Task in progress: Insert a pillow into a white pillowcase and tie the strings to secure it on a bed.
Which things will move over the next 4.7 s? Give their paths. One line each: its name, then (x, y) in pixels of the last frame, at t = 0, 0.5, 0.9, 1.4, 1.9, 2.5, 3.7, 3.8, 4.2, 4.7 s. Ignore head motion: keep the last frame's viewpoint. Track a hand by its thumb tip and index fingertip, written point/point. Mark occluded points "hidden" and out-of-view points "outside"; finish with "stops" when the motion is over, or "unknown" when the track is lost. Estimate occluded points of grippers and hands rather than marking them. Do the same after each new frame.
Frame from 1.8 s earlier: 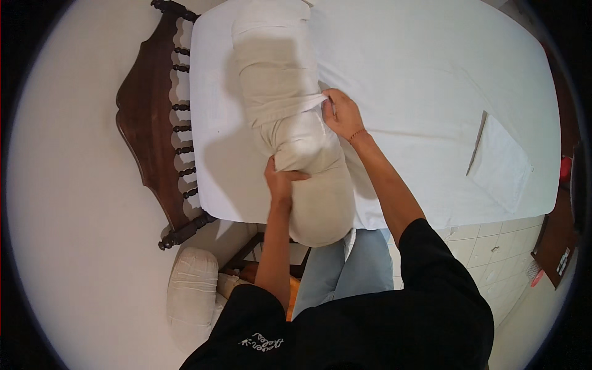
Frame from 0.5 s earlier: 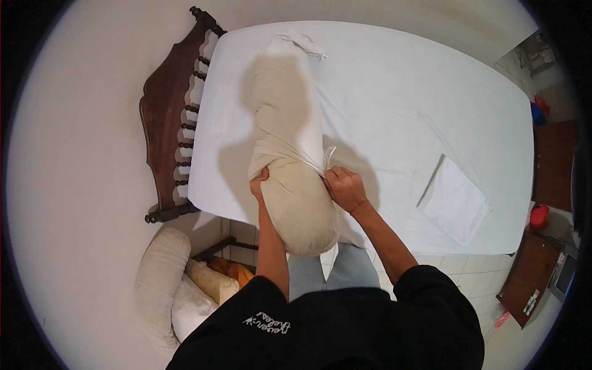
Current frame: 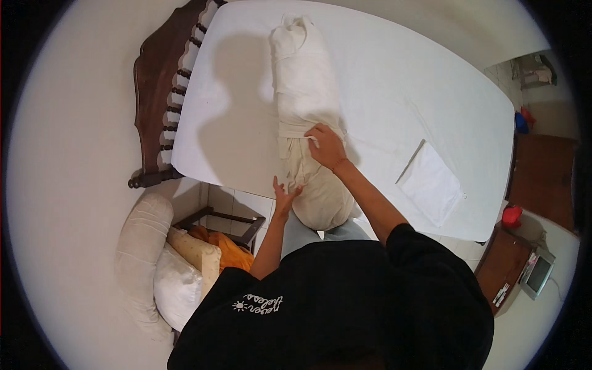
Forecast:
cream bolster pillow: (314, 176) (316, 171) (312, 160) (328, 163) (321, 171) (332, 179) (316, 170) (324, 169) (310, 173) (313, 173)
white drawstring pillowcase: (305, 81) (319, 74) (324, 74) (329, 70) (331, 74) (341, 88) (360, 91) (376, 95) (364, 102) (369, 97)
left hand: (304, 185)/(274, 176) (335, 175)/(330, 167) (334, 189)/(334, 170) (317, 181)/(317, 158) (324, 200)/(329, 196) (312, 172)/(290, 166) (316, 200)/(312, 168) (323, 199)/(324, 170) (313, 186)/(317, 161) (299, 174)/(298, 160)
right hand: (309, 143)/(306, 137) (306, 123)/(305, 121) (364, 139)/(365, 138) (344, 126)/(341, 123) (330, 122)/(332, 120) (358, 172)/(365, 170) (345, 143)/(348, 145) (344, 147)/(347, 145) (339, 159)/(345, 158) (351, 152)/(354, 150)

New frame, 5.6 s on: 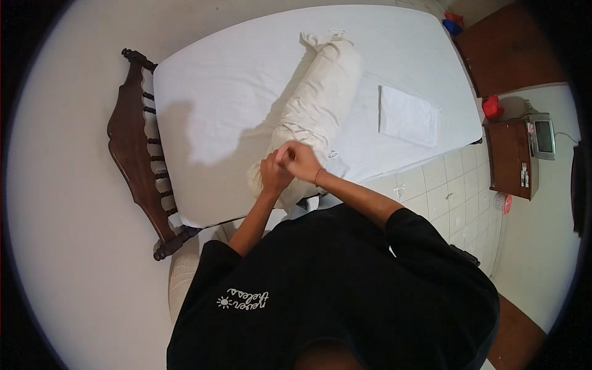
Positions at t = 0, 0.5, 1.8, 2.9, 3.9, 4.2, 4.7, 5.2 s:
cream bolster pillow: (289, 180) (296, 184) (332, 165) (335, 143) (335, 153) (338, 156) (334, 159) (331, 156)
white drawstring pillowcase: (319, 102) (322, 104) (346, 113) (337, 97) (335, 102) (341, 106) (331, 107) (326, 109)
left hand: (294, 165)/(294, 152) (302, 180)/(289, 158) (327, 86)/(333, 94) (303, 32)/(299, 27) (304, 101)/(301, 102) (333, 82)/(322, 83) (318, 84)/(294, 77) (307, 80)/(283, 80)
right hand: (281, 159)/(280, 158) (310, 150)/(308, 138) (358, 103)/(358, 104) (367, 72)/(366, 69) (340, 100)/(363, 87) (356, 85)/(373, 83) (331, 116)/(355, 94) (339, 85)/(337, 88)

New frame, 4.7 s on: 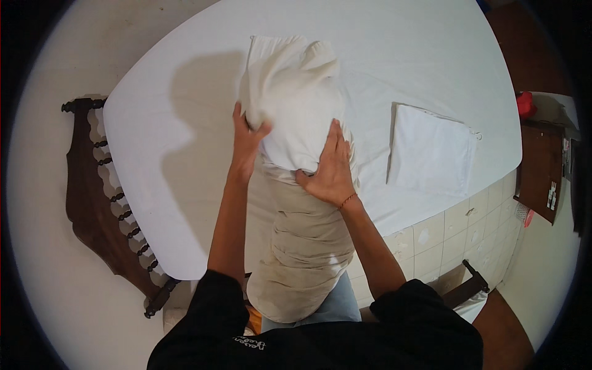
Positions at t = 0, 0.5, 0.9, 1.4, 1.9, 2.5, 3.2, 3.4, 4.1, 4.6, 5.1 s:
cream bolster pillow: (303, 245) (298, 243) (290, 244) (296, 241) (299, 246) (299, 250) (302, 252) (305, 250) (295, 263) (282, 262) (233, 278)
white drawstring pillowcase: (301, 153) (292, 159) (279, 155) (286, 154) (288, 158) (302, 163) (308, 164) (318, 171) (293, 185) (264, 185) (210, 190)
left hand: (275, 117)/(244, 101) (251, 119)/(221, 118) (252, 102)/(245, 101) (252, 82)/(247, 85) (236, 104)/(235, 95) (279, 150)/(283, 148) (261, 114)/(272, 112) (276, 150)/(278, 140) (295, 155)/(299, 141) (193, 138)/(194, 131) (168, 141)/(169, 131)
right hand: (301, 169)/(342, 124) (310, 116)/(313, 111) (304, 106)/(302, 95) (296, 73)/(286, 62) (304, 142)/(299, 137) (322, 150)/(320, 151) (338, 172)/(339, 164) (356, 109)/(381, 89) (283, 200)/(293, 165) (250, 122)/(254, 117) (180, 161)/(180, 162)

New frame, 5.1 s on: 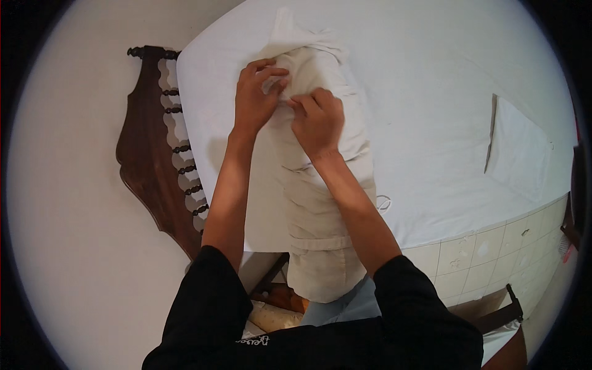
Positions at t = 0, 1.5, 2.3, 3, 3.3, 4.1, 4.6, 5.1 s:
cream bolster pillow: (326, 250) (315, 255) (320, 253) (325, 255) (341, 254) (351, 249) (370, 249) (401, 240)
white drawstring pillowcase: (322, 143) (305, 159) (312, 163) (316, 159) (340, 164) (362, 155) (386, 154) (421, 156)
left hand: (279, 81)/(283, 70) (283, 177)/(282, 177) (277, 141)/(273, 150) (273, 138)/(270, 140) (309, 166)/(305, 170) (348, 126)/(343, 128) (370, 142)/(369, 141) (400, 127)/(394, 136)
right hand: (293, 103)/(294, 104) (305, 140)/(302, 134) (340, 122)/(341, 113) (314, 165)/(307, 166) (338, 98)/(358, 76) (381, 120)/(373, 113) (412, 154)/(403, 148) (444, 142)/(449, 127)

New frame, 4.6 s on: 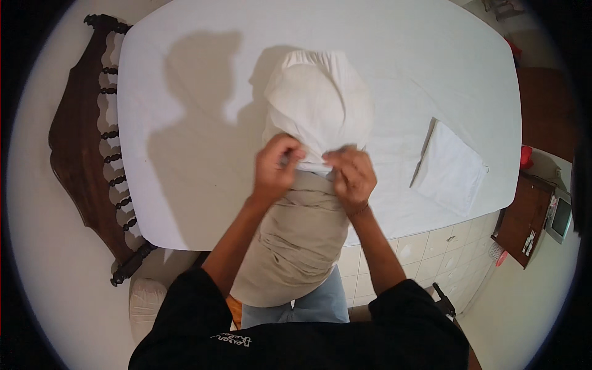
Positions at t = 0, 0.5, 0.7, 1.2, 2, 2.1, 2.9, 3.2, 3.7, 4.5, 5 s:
cream bolster pillow: (291, 254) (322, 248) (323, 248) (331, 240) (308, 244) (309, 247) (298, 249) (298, 231) (304, 227) (313, 234) (310, 244)
white drawstring pillowcase: (313, 162) (349, 168) (363, 170) (374, 165) (351, 166) (353, 169) (338, 131) (321, 100) (328, 103) (334, 116) (336, 126)
left hand: (298, 148)/(297, 148) (331, 137)/(324, 145) (349, 165)/(344, 171) (412, 69)/(400, 74) (317, 135)/(316, 126) (324, 135)/(324, 128) (282, 111)/(280, 113) (280, 98)/(275, 91) (308, 130)/(312, 127) (346, 48)/(335, 30) (351, 64)/(336, 47)
right hand: (340, 164)/(331, 158) (375, 158)/(382, 145) (377, 183)/(376, 176) (354, 193)/(357, 193) (355, 203)/(362, 195) (364, 205)/(367, 199) (381, 126)/(382, 126) (344, 117)/(350, 112) (356, 114)/(352, 110) (341, 152)/(343, 146) (332, 153)/(336, 142)

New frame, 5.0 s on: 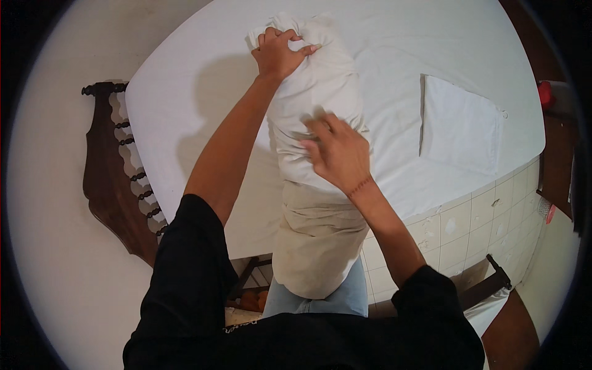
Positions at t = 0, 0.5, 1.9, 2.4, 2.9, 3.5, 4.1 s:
cream bolster pillow: (319, 236) (312, 232) (251, 249) (242, 256) (239, 255) (231, 258) (291, 144)
white drawstring pillowcase: (316, 116) (295, 122) (216, 155) (203, 162) (195, 166) (186, 167) (294, 43)
left hand: (314, 53)/(296, 42) (256, 52)/(242, 47) (195, 100)/(187, 87) (206, 100)/(194, 84) (199, 105)/(183, 91) (145, 177)/(153, 171) (263, 59)/(244, 54)
right hand: (314, 143)/(313, 131) (328, 108)/(325, 95) (232, 186)/(225, 183) (211, 171)/(208, 169) (231, 167)/(229, 161) (218, 239)/(240, 199) (342, 87)/(335, 84)

